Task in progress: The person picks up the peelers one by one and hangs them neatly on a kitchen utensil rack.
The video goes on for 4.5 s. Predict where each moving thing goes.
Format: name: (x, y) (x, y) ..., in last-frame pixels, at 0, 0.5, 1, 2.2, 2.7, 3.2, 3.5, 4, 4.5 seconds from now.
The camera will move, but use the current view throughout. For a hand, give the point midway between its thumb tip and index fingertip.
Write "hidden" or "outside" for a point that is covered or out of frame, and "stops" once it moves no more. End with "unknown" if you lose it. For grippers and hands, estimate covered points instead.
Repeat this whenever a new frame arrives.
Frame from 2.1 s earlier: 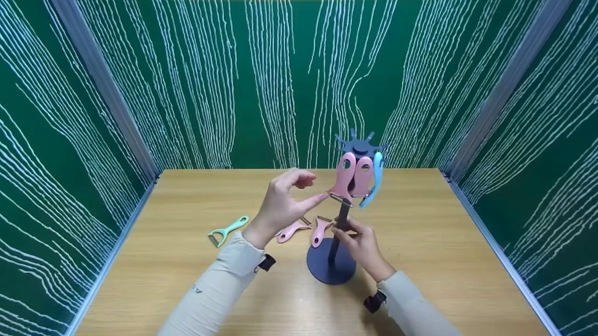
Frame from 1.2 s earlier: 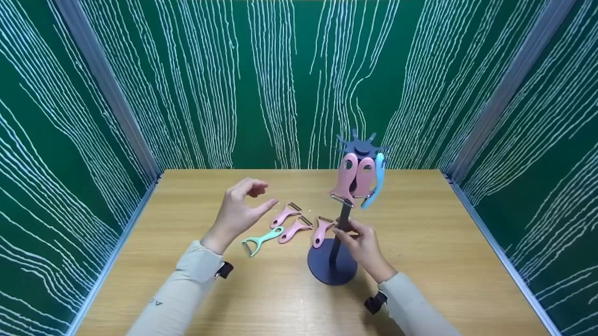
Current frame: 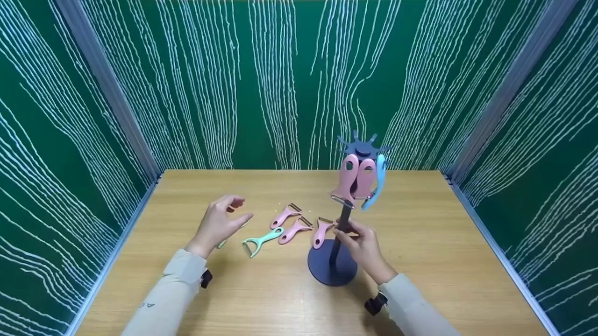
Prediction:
mint green peeler: (224, 241) (224, 241) (224, 241) (236, 224) (236, 224) (233, 221) (235, 214) (237, 209) (239, 208)
left hand: (262, 207) (255, 212) (253, 217) (245, 227) (243, 229) (241, 226) (244, 219) (245, 214) (248, 214)

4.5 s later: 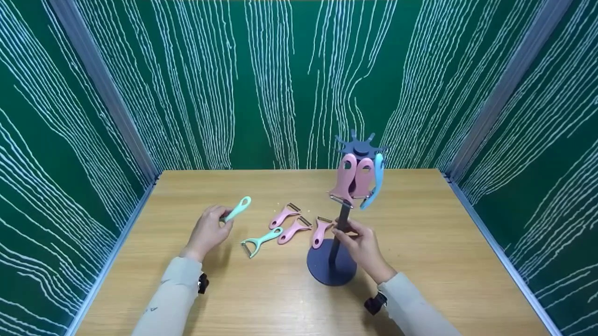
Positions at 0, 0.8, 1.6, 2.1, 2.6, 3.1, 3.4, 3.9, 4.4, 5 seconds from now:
mint green peeler: (235, 211) (240, 200) (257, 190) (267, 184) (276, 180) (289, 173) (296, 169) (311, 163) (325, 167) (334, 178)
left hand: (246, 214) (253, 203) (269, 191) (280, 186) (289, 180) (300, 175) (308, 172) (321, 166) (335, 172) (347, 184)

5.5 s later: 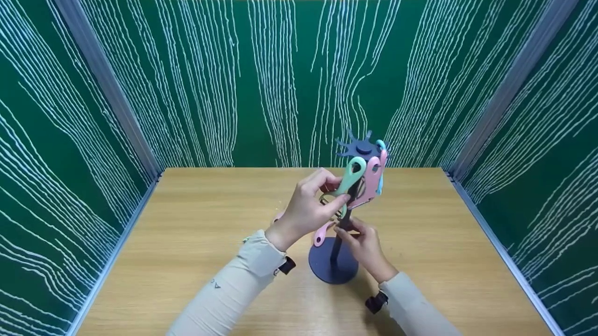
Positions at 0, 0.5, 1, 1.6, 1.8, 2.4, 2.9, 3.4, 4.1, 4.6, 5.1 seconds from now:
left hand: (356, 190) (354, 192) (326, 197) (310, 208) (306, 212) (298, 221) (291, 226) (285, 227) (282, 229) stops

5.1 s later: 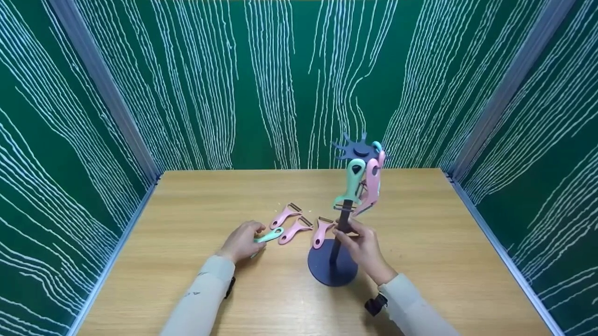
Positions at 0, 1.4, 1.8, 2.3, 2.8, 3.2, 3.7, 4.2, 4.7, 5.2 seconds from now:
mint green peeler: (266, 237) (265, 237) (261, 230) (262, 217) (273, 207) (284, 202) (294, 197) (304, 185) (311, 172) (326, 174)
left hand: (279, 234) (275, 239) (272, 232) (276, 218) (286, 210) (298, 205) (305, 198) (315, 187) (322, 176) (337, 178)

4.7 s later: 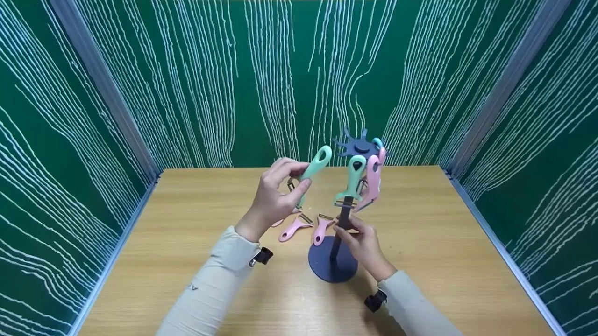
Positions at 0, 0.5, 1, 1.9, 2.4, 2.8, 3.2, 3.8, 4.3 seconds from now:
mint green peeler: (312, 169) (327, 170) (333, 176) (343, 180) stops
left hand: (323, 173) (338, 174) (345, 181) (330, 194) (313, 207) (310, 215) (305, 222) (302, 229) (301, 236)

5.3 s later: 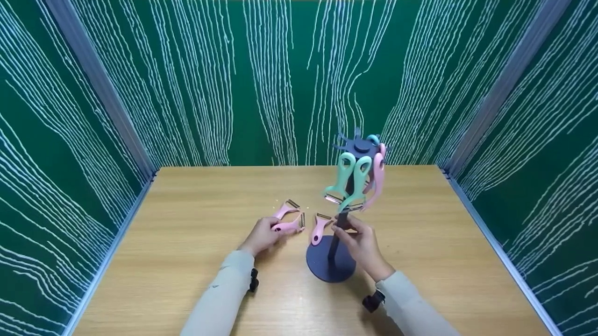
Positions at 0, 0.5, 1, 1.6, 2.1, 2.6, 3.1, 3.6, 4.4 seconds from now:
pink peeler: (290, 226) (279, 213) (280, 209) (288, 196) (293, 187) (298, 173) (307, 159) (319, 156) (331, 171)
left hand: (298, 230) (297, 210) (300, 199) (309, 190) (312, 182) (316, 168) (325, 156) (336, 155) (345, 169)

